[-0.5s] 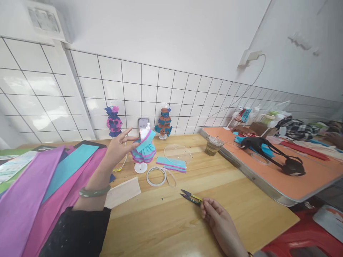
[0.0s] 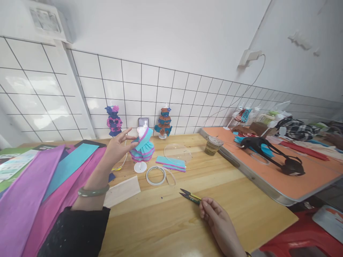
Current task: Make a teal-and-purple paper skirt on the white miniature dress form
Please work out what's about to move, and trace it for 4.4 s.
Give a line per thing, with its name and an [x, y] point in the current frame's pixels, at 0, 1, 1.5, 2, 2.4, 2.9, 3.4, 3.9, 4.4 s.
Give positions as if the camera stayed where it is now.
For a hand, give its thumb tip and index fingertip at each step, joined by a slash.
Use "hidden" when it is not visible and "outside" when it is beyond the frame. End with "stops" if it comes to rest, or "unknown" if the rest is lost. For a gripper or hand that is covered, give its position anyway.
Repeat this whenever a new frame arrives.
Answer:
strip of white double-sided tape: hidden hidden [176, 181] [182, 186] [205, 189] [181, 186] [185, 176] [179, 179] [182, 180]
left hand: [138, 142]/[131, 127] [96, 126]/[115, 147] [172, 161]/[174, 165] [169, 182]/[171, 185] [172, 184]/[177, 184] [174, 194]/[182, 198] [178, 187]/[180, 191] [181, 189]/[185, 187] [182, 183]/[180, 192]
right hand: [204, 202]/[202, 205] [174, 175]/[173, 176] [184, 175]/[185, 179] [194, 184]/[192, 194] [201, 179]/[198, 185] [198, 179]/[196, 180] [194, 180]/[192, 179] [186, 186]/[183, 185] [184, 189]/[181, 191]

